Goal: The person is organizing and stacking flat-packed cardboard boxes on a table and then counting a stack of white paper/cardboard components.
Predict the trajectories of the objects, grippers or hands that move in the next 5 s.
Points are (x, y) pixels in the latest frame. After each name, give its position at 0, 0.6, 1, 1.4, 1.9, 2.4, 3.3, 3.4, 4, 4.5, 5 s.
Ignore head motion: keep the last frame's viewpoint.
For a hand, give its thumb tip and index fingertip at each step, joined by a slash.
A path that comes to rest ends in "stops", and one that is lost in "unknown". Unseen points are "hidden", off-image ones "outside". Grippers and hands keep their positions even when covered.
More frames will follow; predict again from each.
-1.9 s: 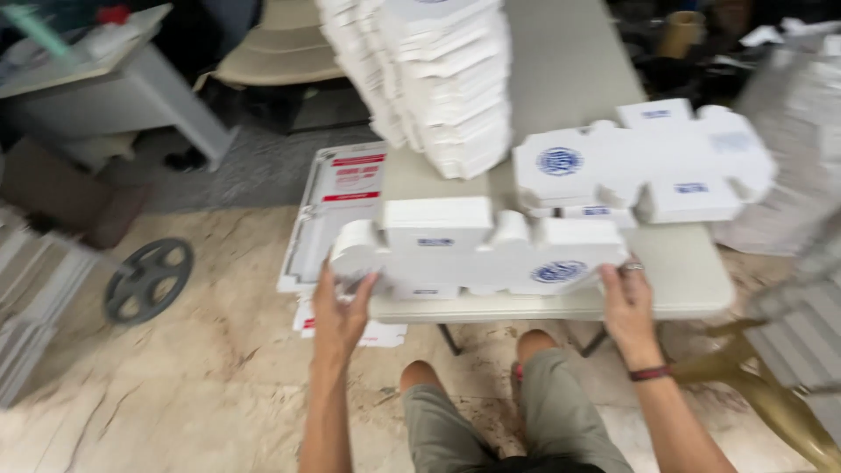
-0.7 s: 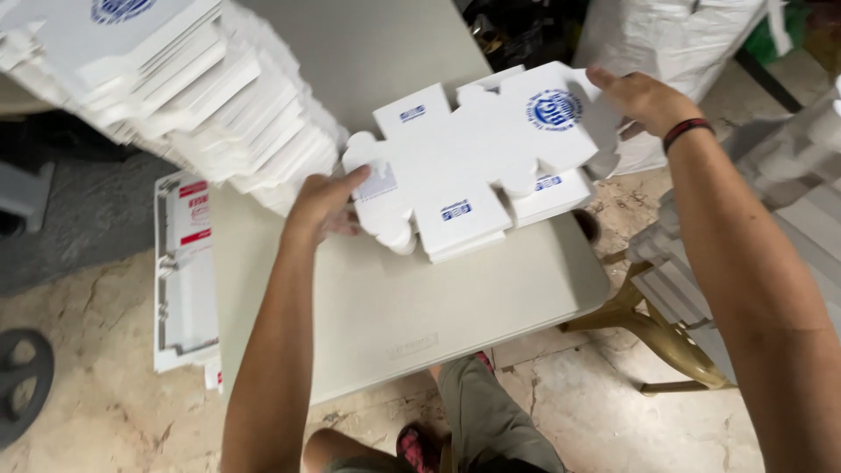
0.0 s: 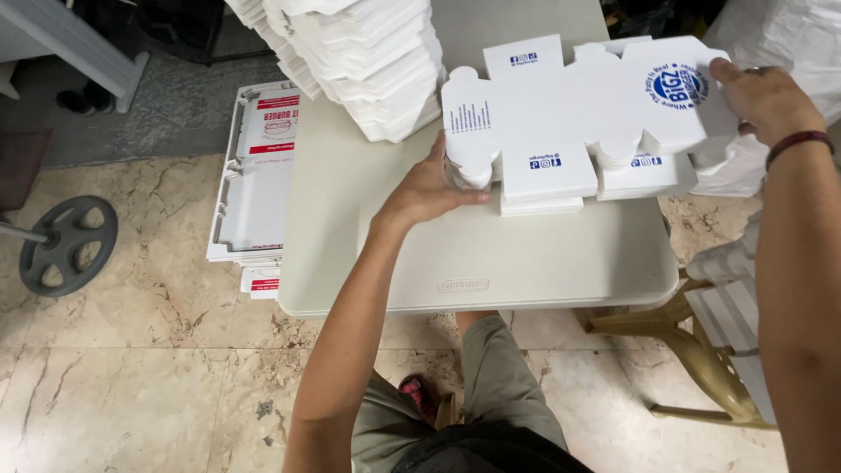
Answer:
bundle of white burger box blanks with blue logo: (578, 112) (578, 119) (577, 113) (602, 113) (564, 121) (561, 123) (558, 122) (560, 122) (603, 122) stops
left hand: (489, 198)/(451, 120) (485, 190)/(461, 144) (492, 204)/(453, 129) (534, 135)/(483, 69) (722, 25)/(670, 37) (706, 28)/(656, 68) (690, 36)/(663, 39) (689, 36)/(663, 38) outside outside outside
right hand: (715, 63)/(729, 97) (707, 64)/(720, 93) (728, 47)/(722, 83) (762, 126)/(785, 107) (719, 161)/(729, 152) (721, 162)/(724, 154) (704, 163)/(719, 179) (702, 165)/(716, 176) (585, 240)/(584, 251) (541, 210)/(542, 222) (603, 240)/(605, 264)

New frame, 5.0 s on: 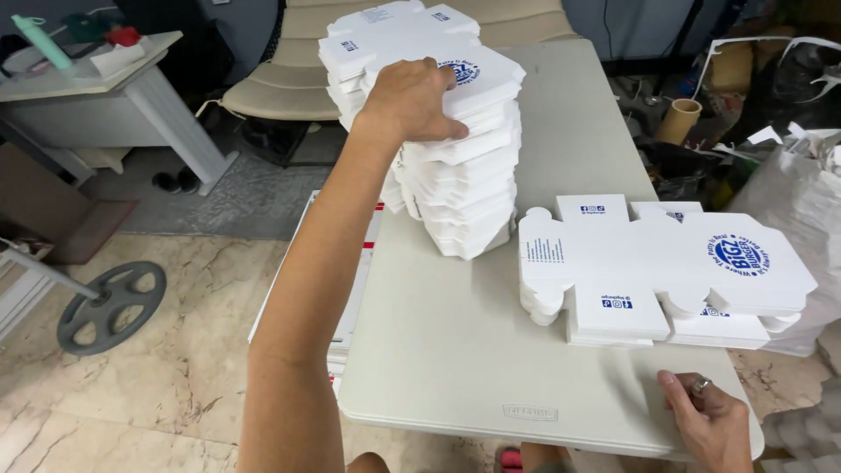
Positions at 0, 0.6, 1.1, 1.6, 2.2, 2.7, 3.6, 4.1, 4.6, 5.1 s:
bundle of white burger box blanks with blue logo: (418, 59) (424, 50) (432, 47) (424, 47) (413, 188) outside (437, 410) (463, 328) (462, 357) (475, 342)
left hand: (463, 135)/(449, 85) (462, 119)/(452, 98) (465, 115)/(456, 97) (426, 92)/(458, 55) (281, 293)/(350, 273) outside (302, 449)/(293, 412) (339, 366)/(321, 324) (340, 392)/(323, 339) (340, 372)/(328, 343)
right hand: (667, 377)/(669, 403) (669, 377)/(671, 411) (668, 376)/(667, 408) (671, 375)/(670, 409) (633, 379)/(609, 365) (505, 437)/(487, 412) (555, 470)/(544, 418) (581, 382)/(593, 341) (582, 381)/(591, 323) (572, 345)/(599, 310)

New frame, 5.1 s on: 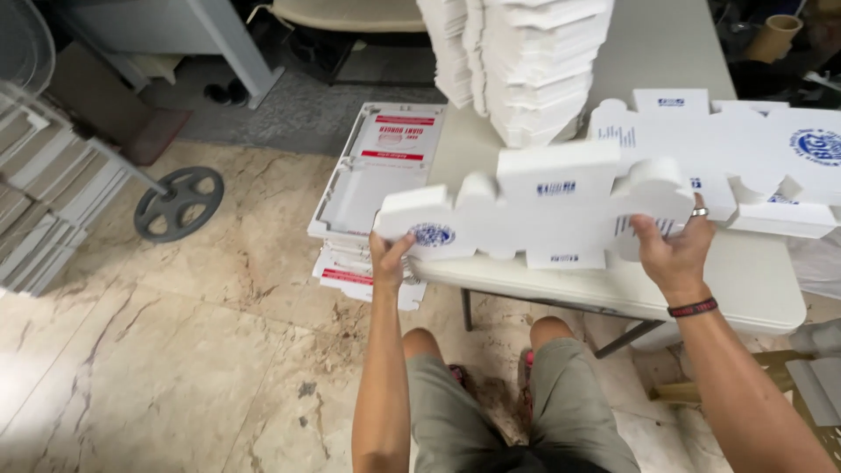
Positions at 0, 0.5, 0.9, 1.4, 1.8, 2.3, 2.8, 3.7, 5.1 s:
bundle of white burger box blanks with blue logo: (539, 214) (589, 331) outside (457, 423) (482, 439) (492, 431) (498, 430) (496, 448) (500, 448)
left hand: (412, 236)/(401, 212) (426, 377)/(423, 361) (445, 423)/(474, 399) (398, 433)/(413, 424) (384, 436)/(364, 419) (414, 362)/(426, 390) (408, 366)/(426, 403) (377, 384)/(401, 417) (372, 389)/(397, 420)
right hand: (634, 216)/(664, 190) (716, 299)/(762, 262) (602, 319)/(587, 315) (476, 341)/(499, 356) (454, 371)/(493, 363) (443, 399)/(473, 382) (447, 406)/(476, 381) (555, 424)/(543, 425) (553, 436)/(538, 416)

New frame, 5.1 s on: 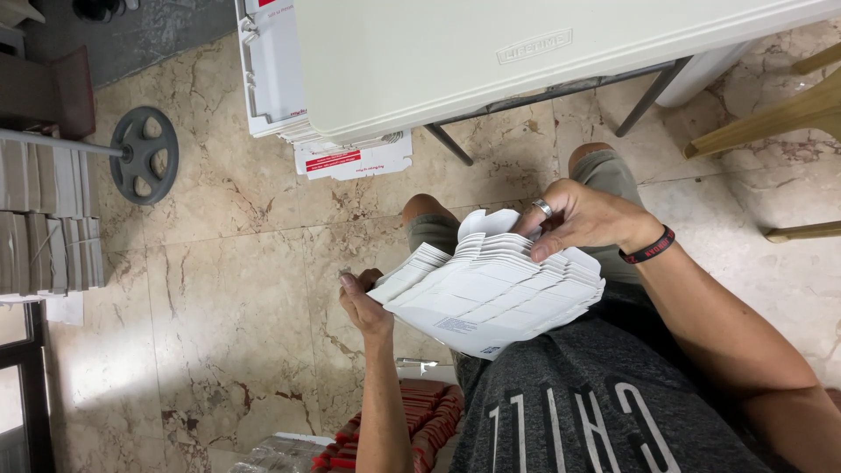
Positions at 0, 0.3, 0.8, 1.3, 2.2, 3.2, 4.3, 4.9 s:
right hand: (527, 266)/(508, 248) (525, 261)/(509, 245) (524, 237)/(491, 214) (521, 281)/(492, 258) (521, 277)/(486, 249) (518, 286)/(481, 254) (514, 254)/(482, 253) (516, 281)/(485, 252)

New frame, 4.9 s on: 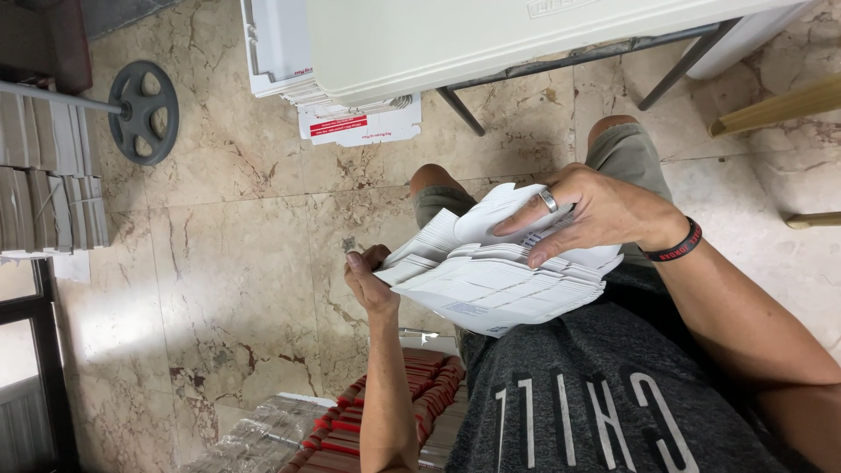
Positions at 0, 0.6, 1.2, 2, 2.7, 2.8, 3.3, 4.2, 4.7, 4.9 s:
right hand: (532, 264)/(501, 231) (527, 277)/(492, 230) (524, 261)/(491, 230) (522, 277)/(486, 226) (514, 297)/(475, 241) (514, 288)/(478, 242) (495, 233)/(471, 222) (512, 283)/(476, 244) (507, 277)/(478, 249) (496, 243)/(460, 230)

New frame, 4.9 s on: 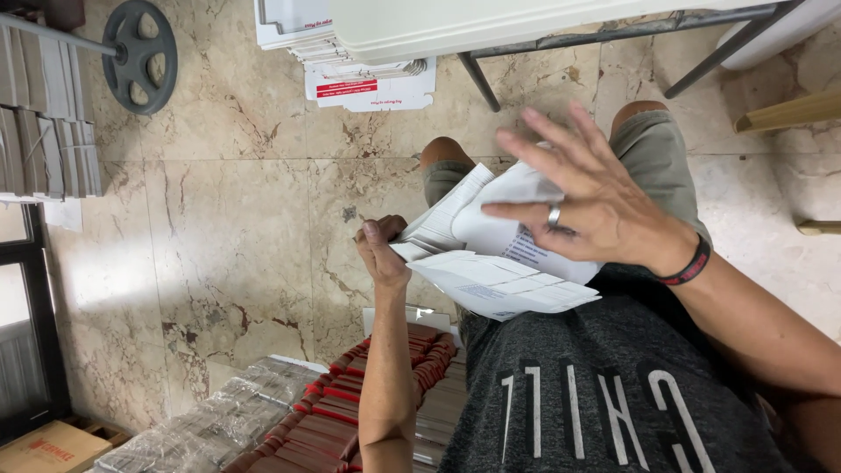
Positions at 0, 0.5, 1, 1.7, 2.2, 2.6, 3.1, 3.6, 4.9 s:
right hand: (521, 223)/(486, 206) (519, 289)/(491, 227) (527, 274)/(495, 226) (514, 268)/(487, 228) (522, 283)/(488, 229) (519, 277)/(489, 229) (513, 300)/(480, 236) (515, 288)/(484, 235) (511, 285)/(480, 236)

